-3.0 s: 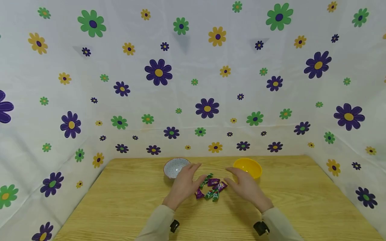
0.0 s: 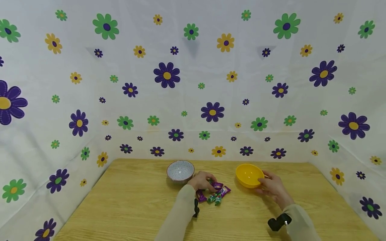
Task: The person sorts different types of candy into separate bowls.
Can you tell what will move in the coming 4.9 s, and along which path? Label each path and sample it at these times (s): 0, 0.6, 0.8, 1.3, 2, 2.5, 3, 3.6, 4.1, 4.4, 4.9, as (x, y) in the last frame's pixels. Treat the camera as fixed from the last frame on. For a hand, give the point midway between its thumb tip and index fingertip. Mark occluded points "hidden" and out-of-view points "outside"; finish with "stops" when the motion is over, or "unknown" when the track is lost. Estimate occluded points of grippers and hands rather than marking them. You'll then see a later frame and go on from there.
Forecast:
purple wrapped candy: (218, 185) (218, 185) (218, 183) (217, 179) (217, 176) (221, 173) (235, 171) (243, 171) (251, 180) stops
left hand: (209, 183) (210, 182) (211, 181) (210, 177) (210, 174) (214, 171) (227, 169) (234, 170) (231, 169) (226, 168) (217, 174)

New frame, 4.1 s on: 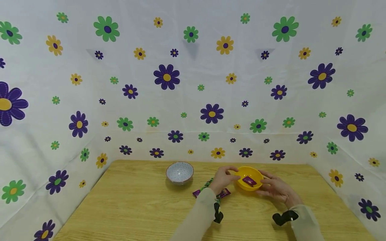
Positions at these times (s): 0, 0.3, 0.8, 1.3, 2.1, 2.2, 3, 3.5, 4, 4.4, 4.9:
purple wrapped candy: (225, 193) (225, 193) (225, 193) (224, 193) (226, 194) (227, 194) (226, 193) (228, 192) (230, 184) (231, 180) (233, 176)
left hand: (231, 170) (226, 170) (216, 176) (216, 186) (218, 189) (218, 189) (216, 189) (218, 189) (221, 182) (222, 178) (224, 175)

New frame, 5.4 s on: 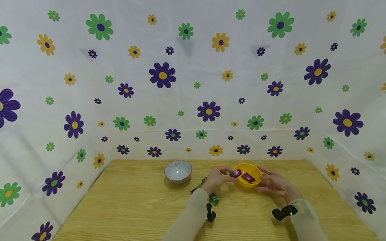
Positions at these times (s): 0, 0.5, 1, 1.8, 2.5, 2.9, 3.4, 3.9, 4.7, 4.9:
purple wrapped candy: (236, 173) (242, 174) (244, 174) (244, 179) stops
left hand: (226, 172) (232, 172) (235, 172) (227, 168) (212, 166) (204, 170) (194, 178) (190, 184) (190, 191) (190, 192)

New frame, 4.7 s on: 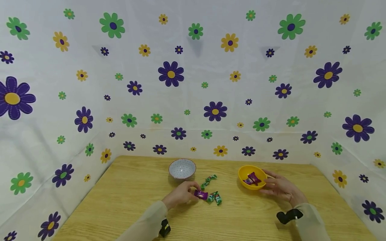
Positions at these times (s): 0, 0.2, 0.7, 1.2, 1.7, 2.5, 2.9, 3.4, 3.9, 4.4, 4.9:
purple wrapped candy: (201, 195) (202, 195) (202, 196) (202, 196) (205, 193) (216, 183) (221, 178) (227, 176) (233, 173) (242, 174) (248, 176)
left hand: (194, 190) (193, 190) (195, 192) (196, 192) (199, 190) (209, 181) (214, 175) (220, 173) (226, 170) (234, 172) (241, 172)

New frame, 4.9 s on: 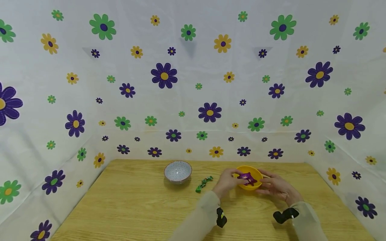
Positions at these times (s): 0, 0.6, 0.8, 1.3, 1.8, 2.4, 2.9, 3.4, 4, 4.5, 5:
left hand: (236, 173) (239, 174) (239, 175) (230, 171) (218, 169) (204, 166) (193, 162) (179, 158) (164, 159) (160, 162) (162, 166)
right hand: (250, 172) (249, 172) (249, 172) (249, 172) (249, 171) (249, 171) (249, 171) (249, 171) (249, 171) (248, 164) (228, 179)

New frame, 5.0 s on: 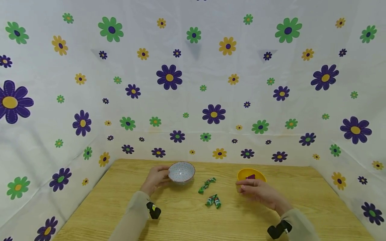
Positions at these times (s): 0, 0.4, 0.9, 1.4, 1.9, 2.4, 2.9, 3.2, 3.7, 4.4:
green wrapped candy: (217, 202) (217, 202) (217, 202) (217, 200) (216, 196) (216, 197) (217, 198) (217, 195) (212, 190) (208, 184)
right hand: (231, 180) (220, 191) (212, 195) (209, 194) (209, 192) (210, 192) (210, 192) (211, 190) (207, 186) (202, 180)

